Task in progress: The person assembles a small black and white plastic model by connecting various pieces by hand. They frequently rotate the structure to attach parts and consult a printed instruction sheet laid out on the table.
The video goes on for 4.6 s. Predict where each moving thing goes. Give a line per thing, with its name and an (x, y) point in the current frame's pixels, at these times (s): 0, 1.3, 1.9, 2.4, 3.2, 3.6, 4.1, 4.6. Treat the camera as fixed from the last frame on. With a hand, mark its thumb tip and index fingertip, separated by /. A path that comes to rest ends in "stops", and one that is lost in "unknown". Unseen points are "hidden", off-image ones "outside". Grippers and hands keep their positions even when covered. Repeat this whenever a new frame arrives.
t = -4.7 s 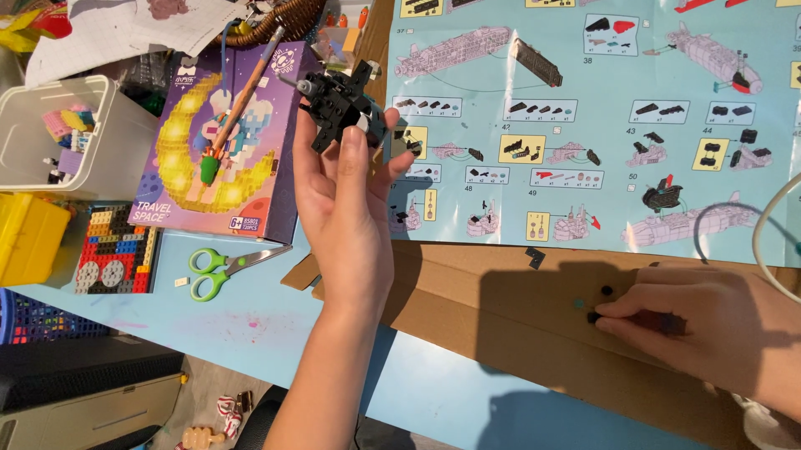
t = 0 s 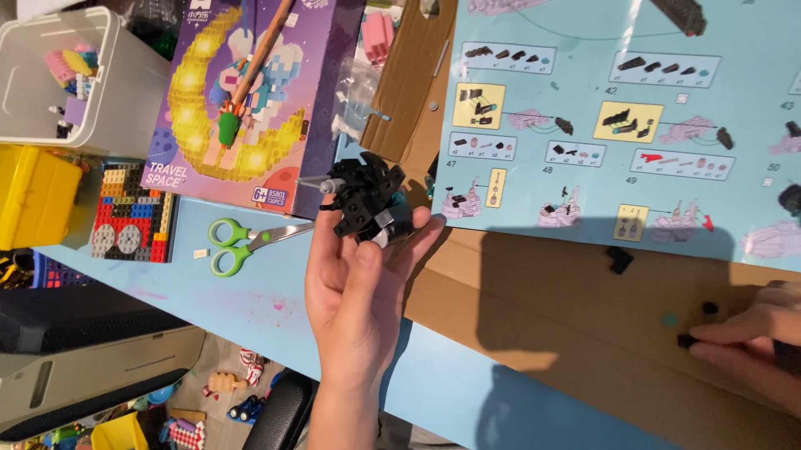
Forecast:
black and white brick model: (368, 200) (462, 243) (460, 257) (461, 263) (462, 260) (462, 263) (450, 245) (437, 230)
left hand: (370, 247)/(369, 198) (475, 299)/(425, 198) (486, 316)/(434, 212) (491, 318)/(443, 218) (491, 316)/(443, 217) (493, 318)/(444, 218) (466, 294)/(422, 201) (440, 277)/(405, 189)
right hand: (700, 347)/(695, 336) (704, 346)/(690, 340) (699, 344)/(692, 344) (698, 346)/(691, 343) (701, 352)/(698, 350) stops

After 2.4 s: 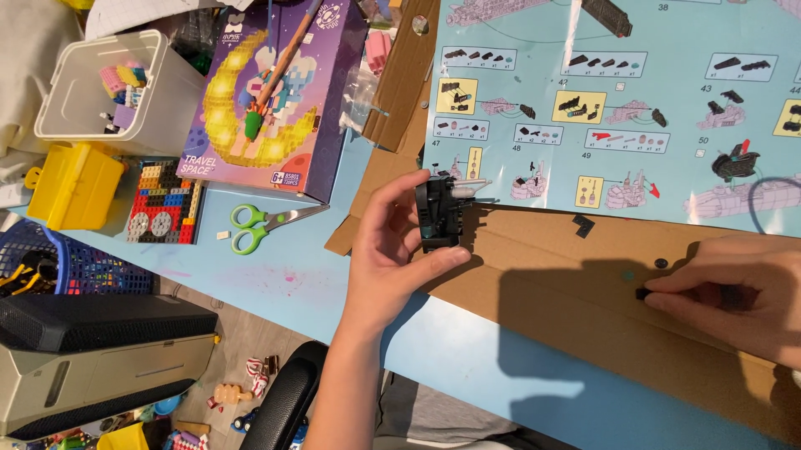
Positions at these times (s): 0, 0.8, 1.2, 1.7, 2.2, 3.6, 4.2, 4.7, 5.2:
black and white brick model: (441, 212) (441, 211) (441, 212) (431, 198) (422, 188) (430, 184) (438, 186) (431, 204) (437, 211)
left hand: (465, 257)/(426, 177) (465, 256)/(426, 176) (467, 257)/(427, 177) (444, 235)/(410, 165) (422, 221)/(396, 157) (415, 213)/(404, 158) (420, 213)/(412, 160) (399, 216)/(415, 187) (400, 217)/(426, 193)

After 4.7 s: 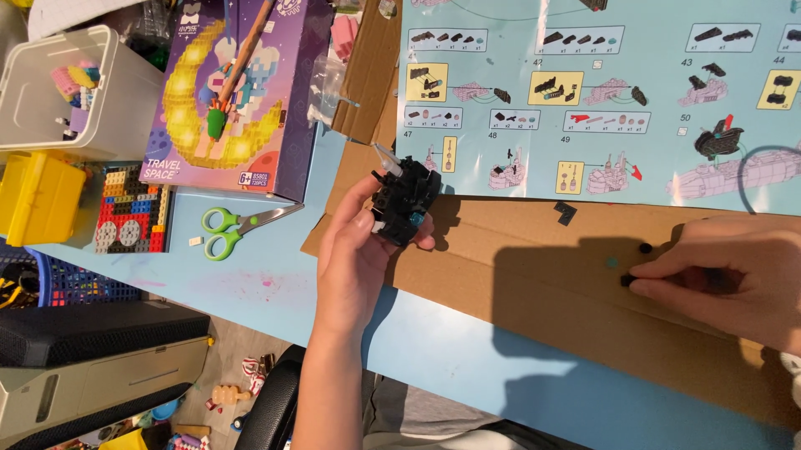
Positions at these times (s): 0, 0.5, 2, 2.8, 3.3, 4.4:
black and white brick model: (404, 200) (411, 208) (419, 215) (426, 228) (483, 256) (516, 257)
left hand: (371, 216)/(388, 183) (372, 217)/(399, 188) (376, 217)/(407, 194) (387, 220)/(419, 205) (478, 284)/(473, 237) (482, 284)/(486, 245)

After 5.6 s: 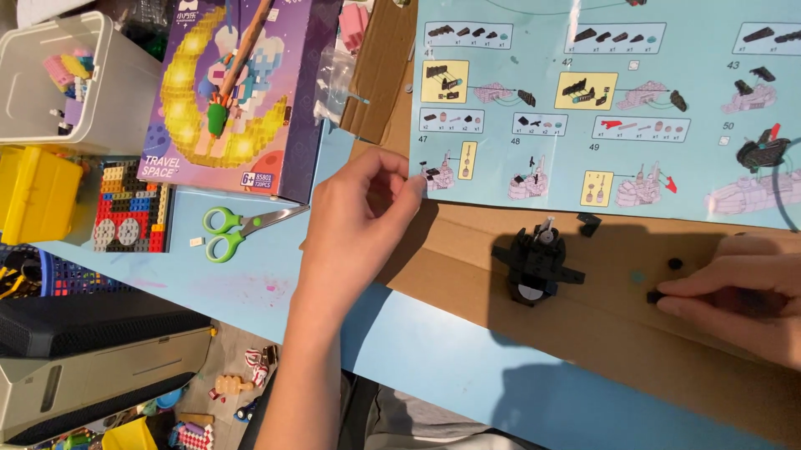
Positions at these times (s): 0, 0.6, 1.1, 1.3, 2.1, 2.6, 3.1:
light blue printed instruction sheet: (619, 98) (593, 101) (609, 99) (610, 100) (748, 60) (755, 34) (721, 9)
left hand: (418, 180)/(409, 192) (431, 196)/(426, 191) (433, 193)/(429, 189) (433, 195)/(429, 189) (424, 185)/(418, 182) (423, 182)/(415, 180) (408, 176)/(398, 170)
right hand: (668, 307)/(661, 296) (658, 299)/(653, 280) (654, 293)/(647, 280) (651, 289)/(648, 281) (645, 293)/(640, 270) outside outside

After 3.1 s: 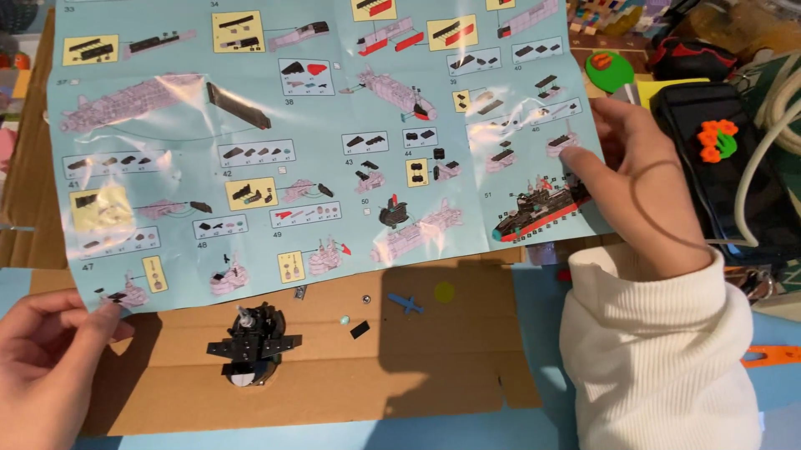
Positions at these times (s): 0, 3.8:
light blue printed instruction sheet: (325, 131) (307, 152)
left hand: (108, 305)/(95, 301) (3, 330)/(32, 328)
right hand: (570, 149)/(588, 100) (538, 162)/(555, 112)

